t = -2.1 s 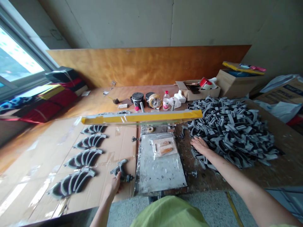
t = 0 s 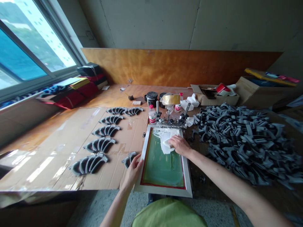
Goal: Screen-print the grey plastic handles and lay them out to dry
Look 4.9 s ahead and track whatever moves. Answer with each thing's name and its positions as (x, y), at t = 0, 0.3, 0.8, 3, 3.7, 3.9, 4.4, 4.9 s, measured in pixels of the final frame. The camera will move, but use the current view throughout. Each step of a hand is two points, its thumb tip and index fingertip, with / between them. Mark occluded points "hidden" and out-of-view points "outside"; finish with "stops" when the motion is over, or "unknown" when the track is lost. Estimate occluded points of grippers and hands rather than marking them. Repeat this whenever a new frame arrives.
screen-printing frame with green mesh: (164, 159) (165, 160) (170, 126) (165, 154) (164, 159) (164, 158) (165, 159) (170, 120)
small squeegee: (169, 143) (167, 134) (173, 118) (173, 118) (168, 140) (172, 143) (168, 134) hidden
left hand: (143, 159)/(142, 156) (143, 158)/(141, 154) (132, 121)/(140, 123) (135, 142)/(139, 145) (144, 159)/(142, 155) (144, 159)/(143, 155) (143, 158)/(141, 154) (132, 119)/(140, 121)
right hand: (175, 145)/(171, 146) (172, 138)/(167, 136) (183, 135)/(183, 133) (187, 139)/(183, 139) (174, 143)/(171, 144) (177, 147)/(174, 150) (172, 139)/(168, 136) (180, 141)/(180, 138)

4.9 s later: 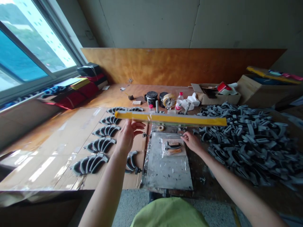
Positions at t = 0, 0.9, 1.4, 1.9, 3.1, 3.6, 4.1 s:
screen-printing frame with green mesh: (169, 120) (164, 117) (164, 117) (166, 152) (164, 160) (164, 160) (165, 158)
small squeegee: hidden hidden hidden (172, 121) (169, 143) (170, 146) (169, 124)
grey plastic handle: (172, 146) (114, 174) hidden hidden (116, 170) stops
left hand: (130, 119)/(139, 121) (116, 173)/(120, 181) (130, 126)/(133, 129) (133, 140)/(139, 140) (143, 158)/(144, 155) (143, 157)/(143, 154) (136, 145)/(140, 145)
right hand: (180, 141)/(181, 137) (208, 152)/(204, 150) (176, 147)/(171, 145) unknown

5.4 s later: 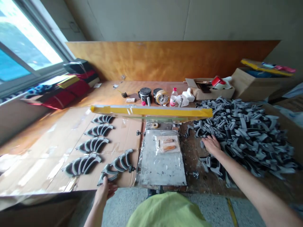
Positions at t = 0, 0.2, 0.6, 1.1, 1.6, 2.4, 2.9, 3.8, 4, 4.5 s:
screen-printing frame with green mesh: (154, 114) (154, 114) (154, 114) (156, 158) (157, 157) (157, 158) (159, 118) (152, 116) stops
small squeegee: (162, 121) (162, 121) (162, 121) (162, 121) (160, 136) (159, 131) hidden hidden hidden hidden
grey plastic handle: hidden (195, 135) (161, 145) hidden hidden hidden (162, 144) (92, 198) (94, 196) (101, 184)
right hand: (206, 143)/(203, 143) (194, 139)/(194, 137) (165, 146)/(162, 145) (176, 126)/(174, 124) (167, 139)/(163, 141) (165, 135)/(160, 130) unknown

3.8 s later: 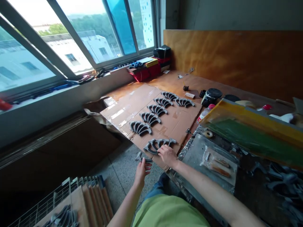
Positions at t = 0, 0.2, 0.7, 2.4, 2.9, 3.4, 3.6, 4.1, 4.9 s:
white tissue: hidden hidden hidden (261, 143) (269, 179) (270, 187) (267, 197) (273, 197) (298, 204)
grey plastic handle: (143, 158) (143, 157) (147, 151) (205, 173) (226, 171) (230, 180) (233, 184) (234, 187) (232, 183)
left hand: (146, 156)/(149, 163) (146, 155)/(149, 162) (149, 152)/(150, 159) (206, 170)/(199, 173) (228, 177)/(220, 180) (240, 195)/(231, 192) (247, 201)/(235, 195) (251, 207)/(244, 196) (247, 207)/(237, 196)
right hand: (160, 153)/(159, 153) (156, 149)/(153, 148) (176, 149)/(175, 146) (263, 146)/(259, 145) (270, 182)/(263, 180) (261, 189)/(256, 191) (253, 192)/(249, 188) (252, 192)/(254, 193) (270, 195)/(269, 201)

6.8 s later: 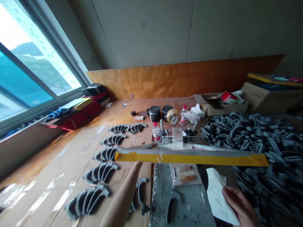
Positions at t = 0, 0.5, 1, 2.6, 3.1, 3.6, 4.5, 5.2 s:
white tissue: (219, 195) (226, 204) (224, 199) (212, 216) (220, 216) (228, 215) (196, 203) (204, 200)
clear bottle with red cap: (156, 132) hidden hidden (146, 201) (150, 130) (158, 131) stops
grey plastic handle: (172, 202) (172, 202) (172, 202) (172, 202) (172, 202) (172, 202) (184, 207) (187, 200)
right hand: (225, 191)/(225, 190) (230, 197)/(230, 190) (235, 201)/(227, 194) (222, 209)/(213, 198) unknown

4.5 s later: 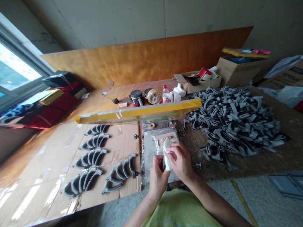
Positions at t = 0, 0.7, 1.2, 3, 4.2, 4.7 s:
screen-printing frame with green mesh: (144, 114) (144, 114) (144, 114) (144, 114) (149, 139) (157, 156)
small squeegee: (157, 111) (157, 111) (157, 111) (157, 111) (157, 111) (157, 126)
white tissue: (167, 153) (172, 149) (175, 146) hidden hidden hidden
grey plastic handle: (162, 161) (163, 155) (160, 150) (190, 135) hidden hidden
left hand: (169, 164)/(165, 160) (167, 158)/(161, 157) (162, 154)/(158, 155) (194, 143)/(190, 140) (111, 140)/(121, 142) (136, 163)/(135, 157)
right hand: (168, 151)/(168, 152) (173, 147)/(175, 151) (173, 145)/(174, 149) (204, 113)/(200, 112) unknown

